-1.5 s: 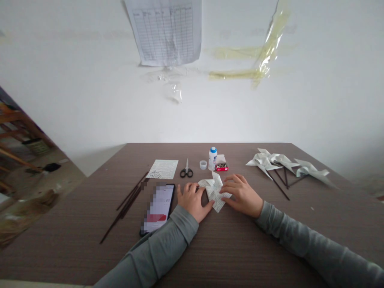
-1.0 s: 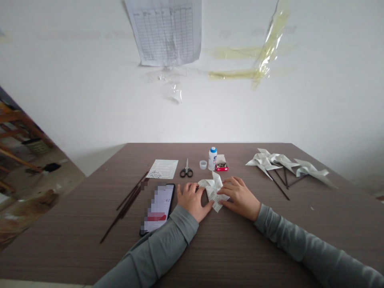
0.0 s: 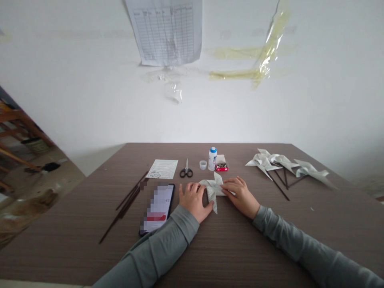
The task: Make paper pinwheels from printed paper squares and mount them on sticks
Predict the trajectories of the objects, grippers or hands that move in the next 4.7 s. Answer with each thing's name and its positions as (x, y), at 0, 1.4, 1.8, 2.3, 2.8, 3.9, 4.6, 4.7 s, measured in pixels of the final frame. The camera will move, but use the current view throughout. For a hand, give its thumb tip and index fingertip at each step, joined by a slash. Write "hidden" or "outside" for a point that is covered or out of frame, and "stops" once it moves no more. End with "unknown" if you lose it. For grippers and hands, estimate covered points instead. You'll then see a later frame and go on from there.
left hand: (208, 202)/(206, 189) (212, 204)/(216, 190) stops

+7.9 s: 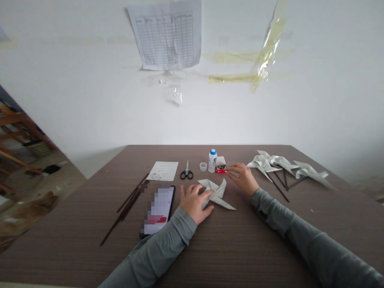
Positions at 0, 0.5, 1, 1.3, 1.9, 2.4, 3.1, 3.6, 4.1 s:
folded printed paper pinwheel: (215, 194) (214, 195) (214, 195) (214, 195) (214, 195) (216, 195) (216, 188) (216, 185) (219, 184)
small metal thumbtack: hidden hidden hidden hidden (225, 166) (227, 182) (225, 187) (222, 187) (221, 186)
left hand: (208, 208)/(213, 192) (204, 203)/(208, 190) (203, 203)/(207, 190) (204, 203)/(207, 190) (205, 198)/(206, 189) (207, 194)/(208, 193) (206, 187)/(209, 185) (208, 184)/(207, 183) (214, 186)/(211, 183)
right hand: (226, 172)/(221, 172) (223, 165)/(220, 168) (222, 165)/(219, 167) (221, 164)/(220, 167) (224, 167)/(223, 170) (227, 183)/(225, 184) (223, 188)/(224, 189) (221, 187)/(222, 189) (219, 188)/(221, 189)

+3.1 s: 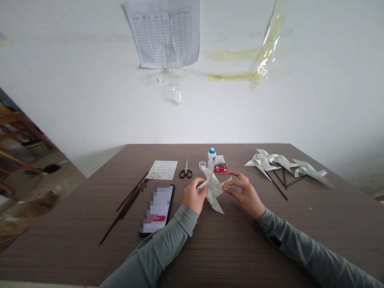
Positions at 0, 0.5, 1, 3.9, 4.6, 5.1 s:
folded printed paper pinwheel: (213, 187) (214, 184) (217, 183) (219, 185) (219, 185) (221, 187)
left hand: (204, 186)/(206, 184) (205, 184)/(204, 182) (211, 186)/(208, 182) (214, 188)/(214, 191) (210, 189)/(212, 188) (209, 194)/(211, 188)
right hand: (221, 187)/(221, 189) (218, 187)/(219, 188) (216, 187)/(218, 188) (215, 185)/(220, 168) (218, 187)/(221, 168) (220, 187)/(225, 166)

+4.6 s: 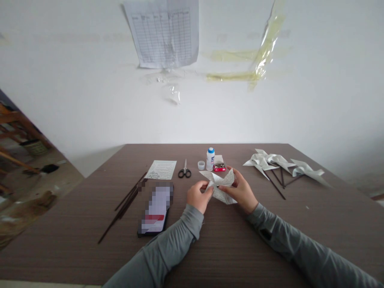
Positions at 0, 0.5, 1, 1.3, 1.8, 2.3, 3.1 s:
folded printed paper pinwheel: (219, 184) (221, 187) (224, 188) stops
thin brown stick: (119, 212) (119, 212) hidden hidden hidden (139, 183) (142, 182)
left hand: (209, 189)/(212, 188) (209, 193)/(211, 188) (146, 183)/(147, 180) (137, 187)/(135, 185) (138, 187)/(137, 191) (143, 181)/(138, 188) (138, 183)/(138, 186)
right hand: (217, 186)/(221, 167) (220, 186)/(224, 166) (225, 189)/(227, 166) (226, 183)/(223, 176) (220, 189)/(218, 184) (218, 191)/(224, 188) (221, 191)/(224, 191)

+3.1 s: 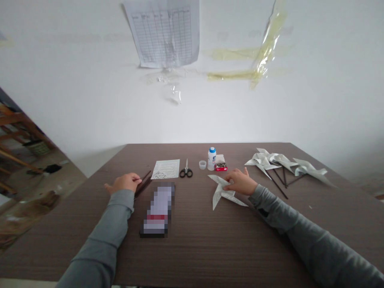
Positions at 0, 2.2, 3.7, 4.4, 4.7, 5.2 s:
thin brown stick: (142, 180) (201, 191) (215, 187) (215, 187) (214, 187) (211, 191)
left hand: (139, 181)/(138, 185) (198, 193)/(200, 193) (203, 190)/(210, 192) stops

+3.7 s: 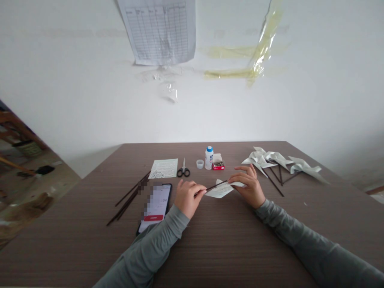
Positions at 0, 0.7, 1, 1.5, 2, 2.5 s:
folded printed paper pinwheel: (224, 188) (225, 187) (226, 186) (226, 188) (223, 198) (221, 196)
thin brown stick: (211, 188) (211, 187) (211, 188) (208, 191) (205, 199) (205, 198)
left hand: (200, 190)/(207, 192) (199, 191)/(207, 192) (199, 190)/(206, 192) (197, 191)/(205, 193) (198, 198)/(203, 200) (198, 198)/(202, 198)
right hand: (228, 181)/(227, 185) (229, 181)/(225, 182) (227, 180)/(225, 183) (226, 187)/(227, 187) (225, 198)/(225, 199) (223, 197)/(223, 196)

